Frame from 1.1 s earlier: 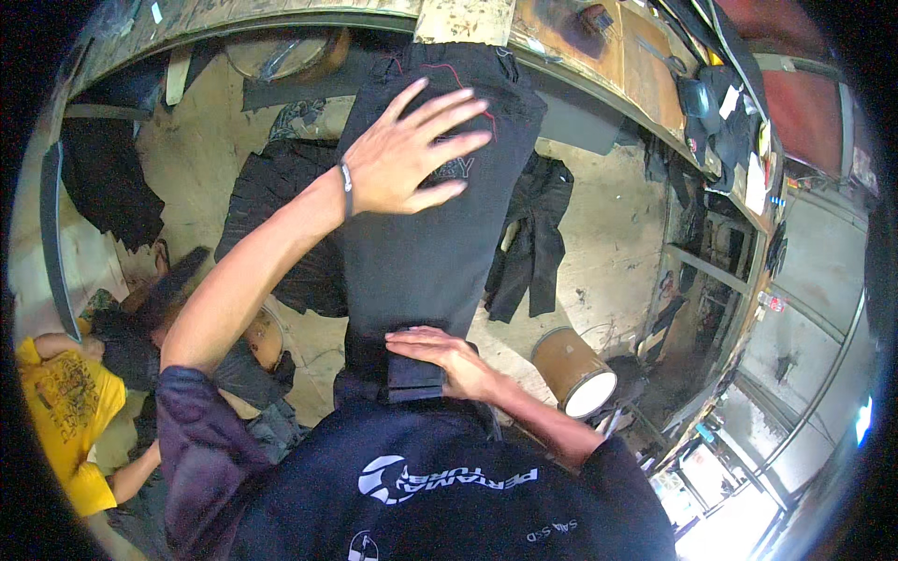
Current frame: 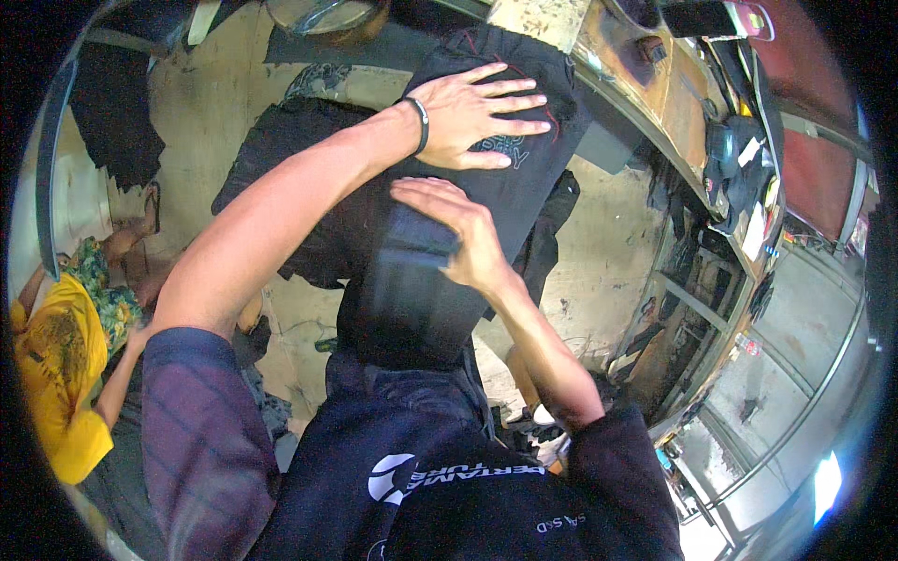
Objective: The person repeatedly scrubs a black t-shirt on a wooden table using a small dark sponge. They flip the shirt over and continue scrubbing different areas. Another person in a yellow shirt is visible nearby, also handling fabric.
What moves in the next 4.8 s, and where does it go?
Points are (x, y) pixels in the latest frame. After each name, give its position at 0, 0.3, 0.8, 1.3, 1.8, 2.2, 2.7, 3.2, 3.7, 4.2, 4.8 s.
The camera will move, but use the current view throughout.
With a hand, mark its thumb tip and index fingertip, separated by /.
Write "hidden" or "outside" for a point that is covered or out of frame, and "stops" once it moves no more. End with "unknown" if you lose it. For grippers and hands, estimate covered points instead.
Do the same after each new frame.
black trousers with embroidered logo: (456, 196) (459, 196) (444, 204) (446, 205) (447, 206) (445, 185) (456, 178) (450, 185) (446, 183) (452, 190) (434, 202)
small dark sponge block: (418, 236) (439, 257) (414, 386) (431, 357) (475, 300) (569, 118) (416, 278) (410, 385) (435, 334) (398, 332) (482, 376)
left hand: (502, 158)/(545, 125) (499, 157)/(546, 126) (535, 158)/(542, 96) unknown
right hand: (408, 298)/(377, 253) (419, 329)/(392, 292) (418, 388)/(400, 355) (444, 335)/(414, 289) (459, 311)/(488, 277) (539, 142)/(574, 122) (413, 305)/(390, 261) (418, 371)/(389, 343) (436, 346)/(422, 310) (405, 353)/(376, 321) (449, 373)/(474, 350)

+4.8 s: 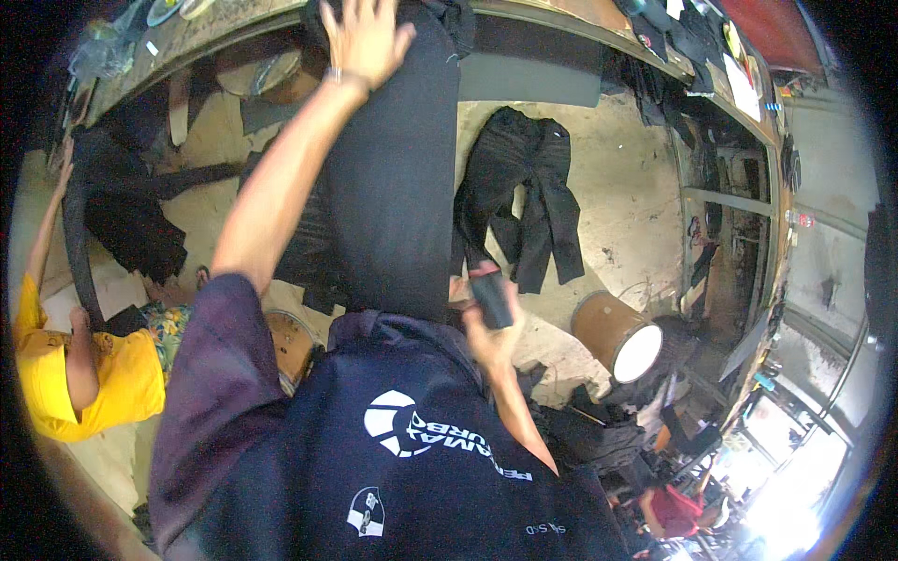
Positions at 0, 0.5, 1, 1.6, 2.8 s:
black trousers with embroidered logo: (396, 161) (390, 174) (389, 196) (389, 186) (406, 262)
small dark sponge block: (491, 299) (463, 273) (488, 288) (478, 183) (430, 282)
left hand: (425, 42)/outside (378, 264)/(347, 241) (310, 238)/(315, 232) (336, 205)/(323, 193) (340, 318)/(331, 302)
right hand: (456, 306)/(472, 273) (433, 291)/(442, 267) (464, 290)/(488, 269) (449, 194)/(493, 166) (436, 285)/(434, 246)

